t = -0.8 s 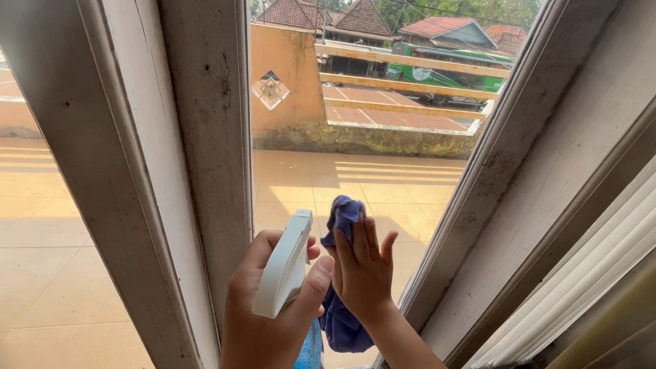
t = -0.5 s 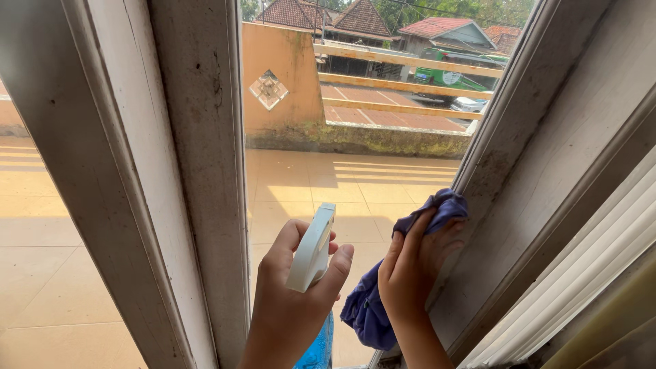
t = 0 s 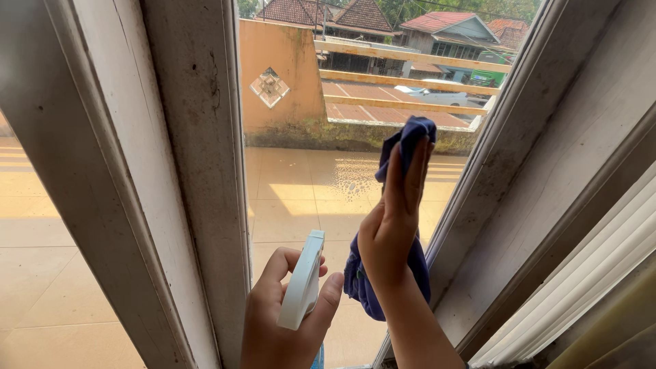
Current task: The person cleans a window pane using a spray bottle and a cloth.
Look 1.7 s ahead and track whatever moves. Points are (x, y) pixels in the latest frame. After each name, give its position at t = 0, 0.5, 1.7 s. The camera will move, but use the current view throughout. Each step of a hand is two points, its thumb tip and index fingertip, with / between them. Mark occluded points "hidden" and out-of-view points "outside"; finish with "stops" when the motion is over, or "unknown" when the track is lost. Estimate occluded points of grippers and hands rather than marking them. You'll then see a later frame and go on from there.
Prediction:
blue spray bottle with white trigger head: (303, 292) (287, 307) (277, 310)
dark blue cloth: (390, 231) (376, 271) (332, 288)
left hand: (338, 278)/(316, 267) (322, 293)/(306, 286) (312, 296)/(296, 281)
right hand: (390, 190)/(396, 150) (387, 243)/(387, 210) (331, 263)/(326, 232)

